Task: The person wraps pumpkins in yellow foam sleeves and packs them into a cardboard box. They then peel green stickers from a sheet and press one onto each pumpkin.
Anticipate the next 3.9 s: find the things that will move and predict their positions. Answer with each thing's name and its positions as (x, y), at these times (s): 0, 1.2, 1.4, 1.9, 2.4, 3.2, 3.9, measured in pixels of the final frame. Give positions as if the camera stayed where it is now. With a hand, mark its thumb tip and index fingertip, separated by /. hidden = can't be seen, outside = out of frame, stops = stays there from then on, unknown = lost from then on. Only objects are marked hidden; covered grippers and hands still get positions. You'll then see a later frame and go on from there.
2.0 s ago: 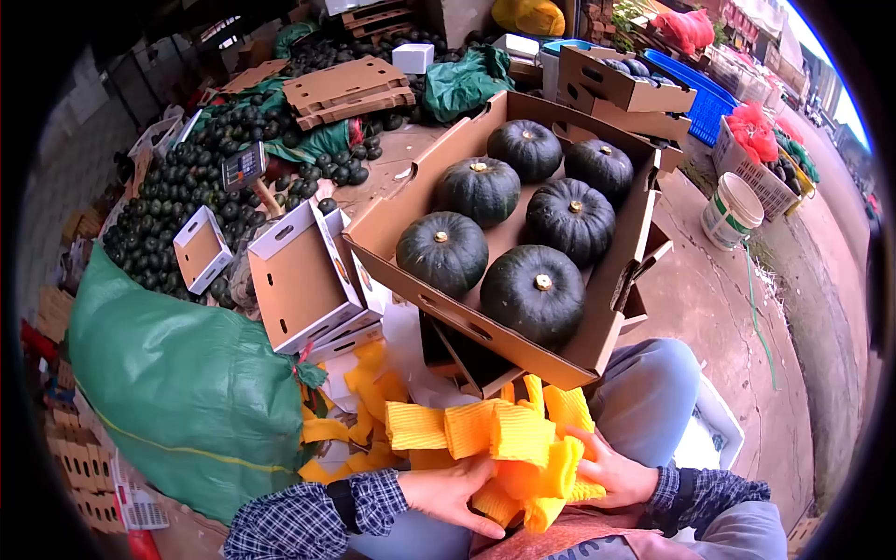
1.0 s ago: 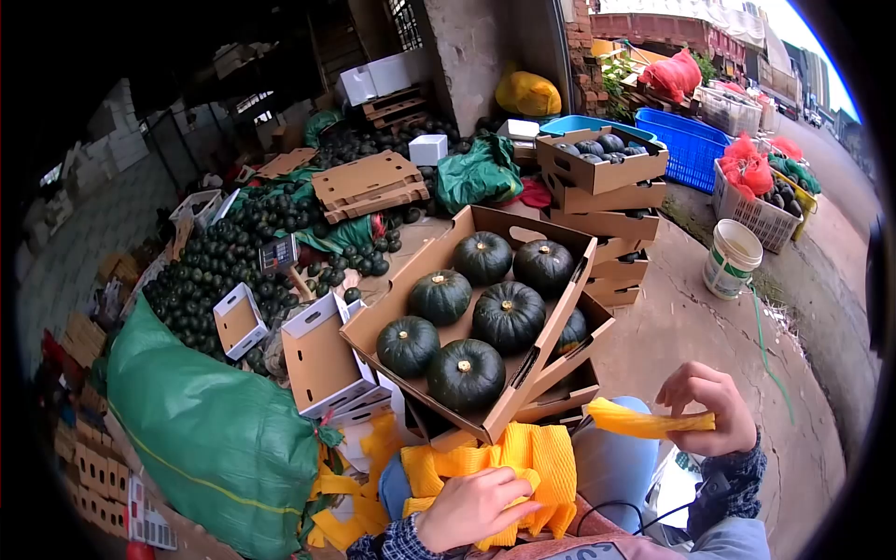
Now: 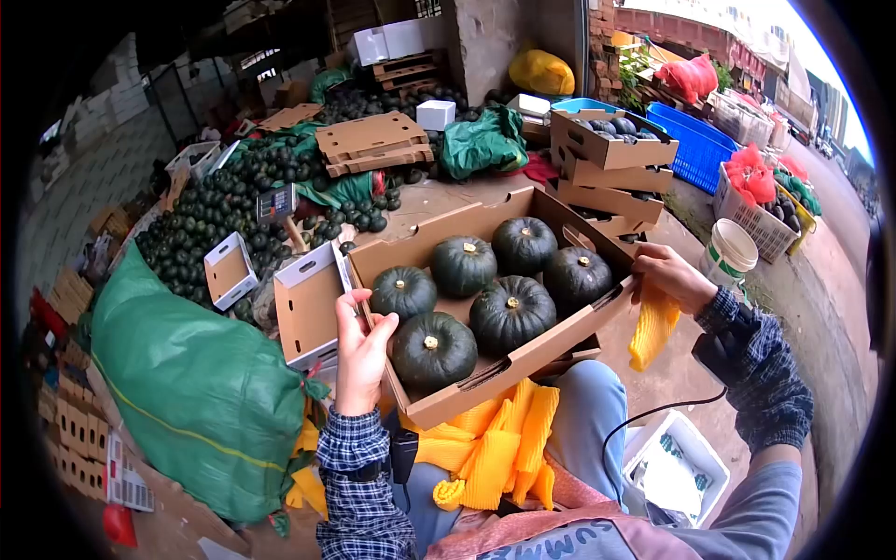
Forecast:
dark green pumpkin: (403, 294) (403, 294) (414, 284) (420, 283) (393, 279) (406, 248) (406, 248)
dark green pumpkin: (524, 245) (524, 245) (524, 245) (524, 245) (523, 228) (544, 203) (544, 203)
dark green pumpkin: (577, 277) (577, 277) (577, 277) (577, 277) (577, 277) (579, 278) (579, 198)
yellow foam net sleeve: (654, 325) (581, 232) (521, 257) (538, 217) (571, 223) (625, 251) (480, 111)
left hand: (387, 308)/(368, 289) (431, 309)/(450, 295) (419, 287)/(423, 277) (434, 306)/(400, 248) (380, 250)/(391, 242) (512, 306)/(511, 277) (489, 150)/(468, 157)
right hand: (630, 256)/(632, 268) (531, 253)/(515, 238) (470, 267)/(473, 235) (490, 231)/(491, 204) (518, 231)/(519, 225) (574, 272)/(555, 243) (495, 152)/(500, 102)

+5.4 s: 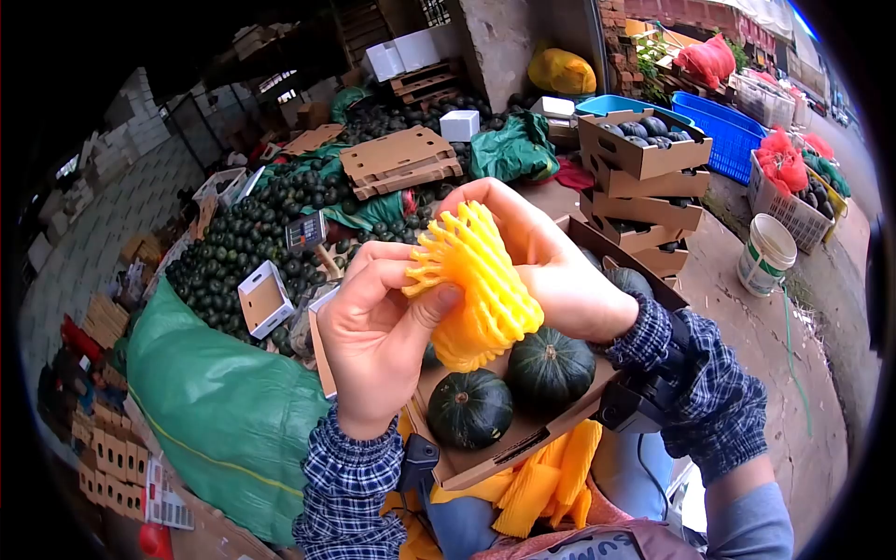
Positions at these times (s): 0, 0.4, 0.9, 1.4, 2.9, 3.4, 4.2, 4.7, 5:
dark green pumpkin: (498, 308) (498, 308) (498, 308) (537, 339) (548, 338) (552, 336) (502, 307) stops
dark green pumpkin: (431, 329) (431, 329) (431, 329) (431, 329) (431, 329) (431, 329) (431, 329) (441, 351) (524, 398)
yellow foam net sleeve: (473, 284) (469, 337) (498, 293) (534, 328) (549, 352) (551, 351) (504, 316) (503, 307) (503, 307)
yellow foam net sleeve: hidden hidden hidden hidden hidden hidden hidden (574, 466) (588, 487)
left hand: (450, 288)/(437, 267) (424, 364)/(443, 314) (459, 261)/(474, 287) (498, 278)/(483, 294) (536, 377)/(523, 312) (536, 384)/(529, 308) (483, 347)/(474, 266) (458, 362)/(443, 304) (544, 371)/(527, 351)
right hand: (454, 271)/(438, 207) (497, 280)/(489, 262) (527, 247)/(518, 258) (561, 276)/(550, 278) (601, 335)/(576, 299) (597, 327)/(566, 281) (555, 313)/(536, 298) (586, 457)/(585, 448) (601, 483)/(589, 480)

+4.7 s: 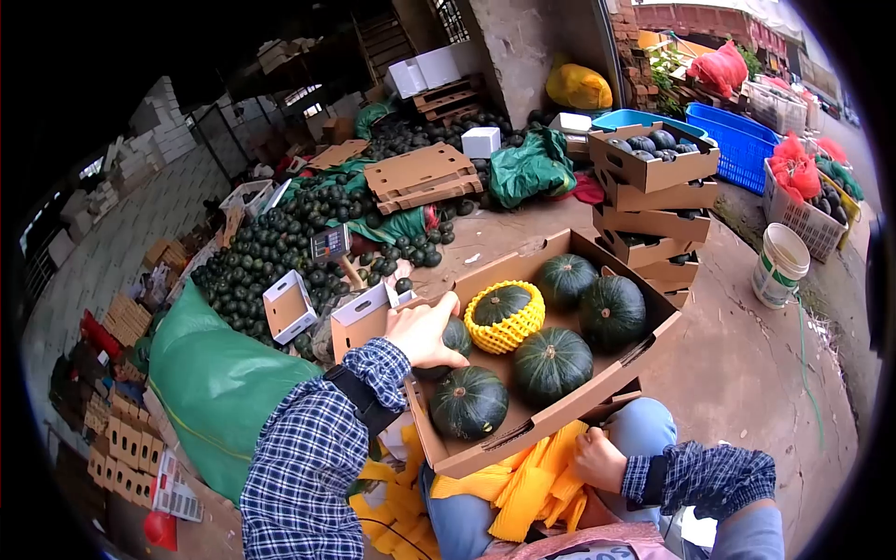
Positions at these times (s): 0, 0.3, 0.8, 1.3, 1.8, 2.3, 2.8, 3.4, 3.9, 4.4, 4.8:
dark green pumpkin: (441, 347) (505, 386) (494, 390) (494, 390) (494, 390) (494, 390) (494, 390) (539, 352) (533, 342) (443, 338) (445, 347)
yellow foam net sleeve: (571, 469) (579, 487) (566, 340) (540, 344) (576, 457) (522, 540) (514, 390) (537, 363) (530, 357) (444, 344) (451, 357)
left hand: (460, 361)/(449, 308) (526, 364)/(517, 349) (587, 413)/(553, 381) (513, 392)/(489, 349) (531, 502)/(536, 473) outside/(461, 552) (476, 349)/(476, 357) (493, 314)/(483, 309) (478, 300)/(494, 304) (435, 422)/(420, 408) (467, 361)/(489, 314)
right hand: (583, 460)/(583, 452) (592, 484)/(581, 480) (539, 459)/(584, 375) (556, 406)/(586, 390) (555, 475)/(554, 383) outside/(542, 553) (530, 359)/(524, 374) (554, 290)/(564, 297) (528, 323)/(546, 282) (443, 370)/(427, 307) (515, 378)/(529, 311)

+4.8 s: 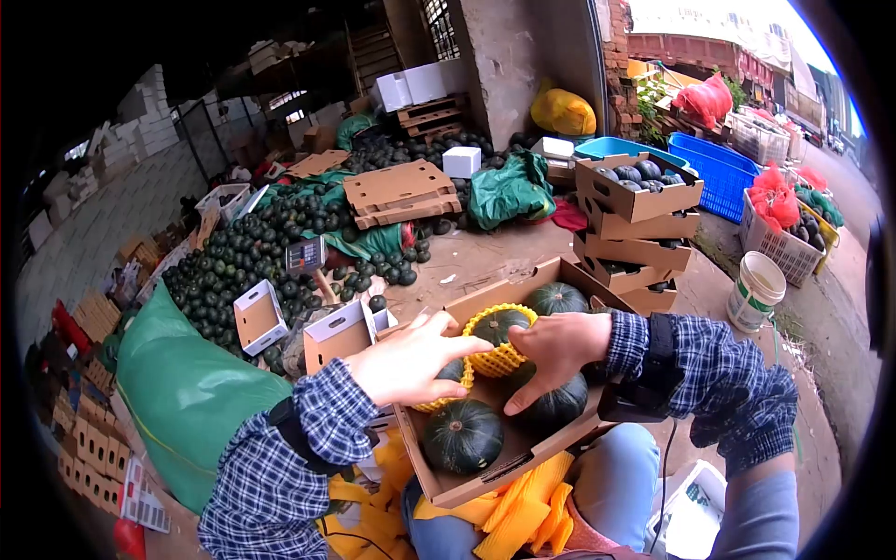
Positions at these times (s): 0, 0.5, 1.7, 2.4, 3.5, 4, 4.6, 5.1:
dark green pumpkin: (549, 398) (533, 402) (550, 398) (550, 398) (550, 398) (550, 398) (509, 313) (508, 305)
yellow foam net sleeve: hidden hidden (542, 537) outside (544, 391) (553, 394) (507, 327) (508, 320)
left hand: (464, 392)/(487, 344) (491, 382)/(548, 333) outside/(566, 551) outside (518, 359)/(523, 379) (527, 359)/(523, 375) (462, 276)/(465, 289) (475, 277)/(466, 265)
right hand: (513, 409)/(525, 341) (534, 430)/(505, 367) outside/(572, 545) (640, 557)/outside (563, 340)/(551, 361) (554, 357)/(550, 371) (523, 257)/(522, 271) (523, 275)/(528, 256)

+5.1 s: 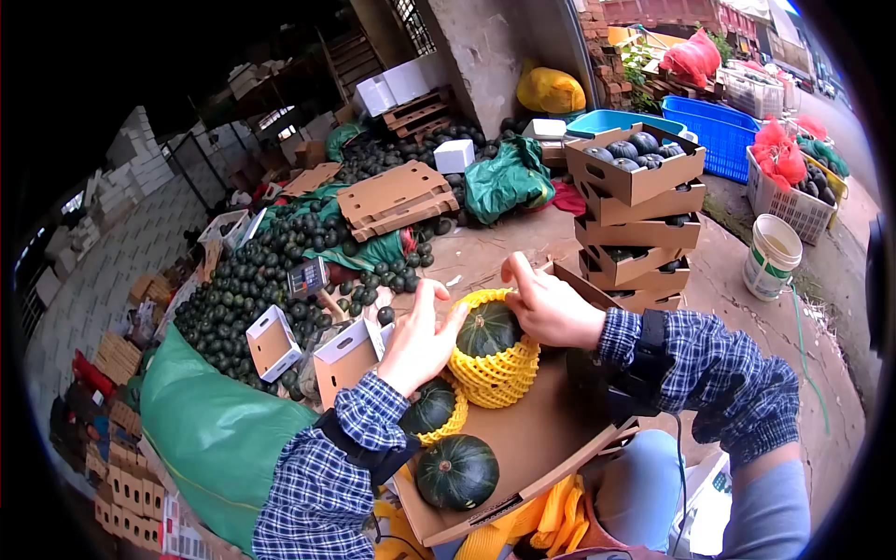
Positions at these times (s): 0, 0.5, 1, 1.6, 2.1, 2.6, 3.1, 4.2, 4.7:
dark green pumpkin: (490, 336) (491, 340) (491, 340) (509, 336) (394, 375) (462, 459) (472, 464) (452, 503) (452, 503)
dark green pumpkin: (456, 472) (456, 472) (456, 472) (456, 472) (521, 436) (552, 406) (547, 399) (440, 457) (440, 457)
yellow foam net sleeve: (493, 351) (494, 354) (495, 357) (513, 343) (413, 383) (460, 476) (478, 467) (459, 509) (459, 509)
yellow foam net sleeve: hidden hidden hidden hidden hidden hidden hidden (566, 548) (586, 532)
left hand: (451, 309)/(440, 296) (456, 358)/(462, 309) (456, 365)/(462, 318) (529, 384)/(513, 297) (407, 412)/(432, 292) (484, 490)/(477, 403) (482, 502)/(499, 434) outside/(564, 553) outside/(583, 550)
right hand: (505, 298)/(508, 275) (523, 320)/(495, 298) (532, 335)/(502, 303) (528, 446)/(526, 424) (509, 472)/(495, 410) (561, 447)/(527, 371) (555, 442)/(534, 361) outside (604, 552)/(617, 530)

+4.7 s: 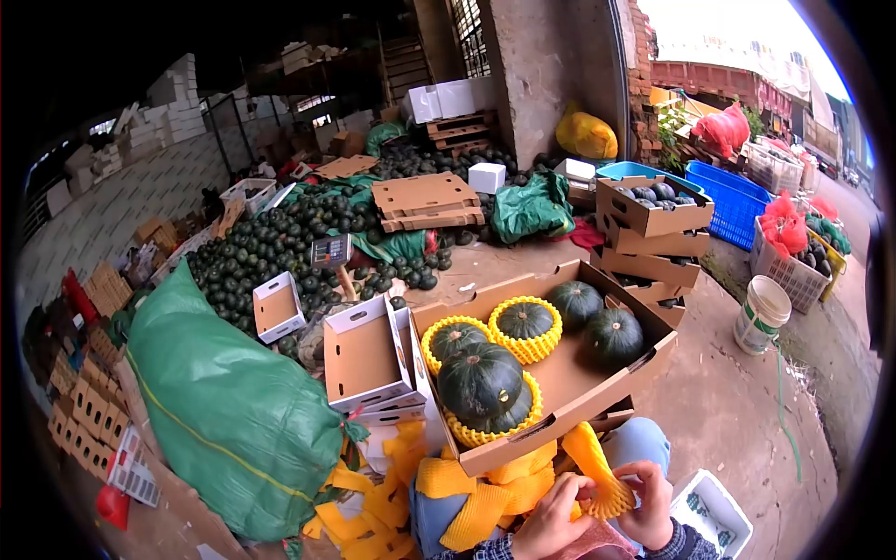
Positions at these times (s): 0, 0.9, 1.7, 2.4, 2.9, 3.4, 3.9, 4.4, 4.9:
dark green pumpkin: (497, 407) (497, 407) (497, 407) (497, 407) (497, 407) (497, 407) (497, 407) (483, 382) (485, 401)
dark green pumpkin: (480, 381) (480, 381) (491, 383) (494, 383) (491, 371) (498, 380) (502, 369) (556, 348) (556, 383)
yellow foam net sleeve: (496, 421) (496, 421) (496, 421) (496, 421) (496, 421) (496, 421) (496, 421) (472, 377) (473, 399)
yellow foam net sleeve: (596, 472) (589, 528) (490, 394) (490, 402) (494, 391) (501, 396) (500, 384) (545, 358) (549, 390)
left hand: (593, 507)/(593, 491) outside/(549, 554) (444, 342)/(436, 355) (502, 391)/(479, 345) (495, 378)/(466, 346) (500, 396)/(469, 354) (497, 355)/(470, 333) (545, 405)/(549, 393) (527, 420)/(530, 409)
right hand: (610, 498)/(625, 467) (599, 518)/(592, 519) (501, 324)/(506, 334) (529, 360)/(515, 327) (529, 350)/(507, 329) (541, 364)/(515, 332) (545, 362)/(524, 313) (573, 362)/(546, 293) (557, 392)/(531, 339)

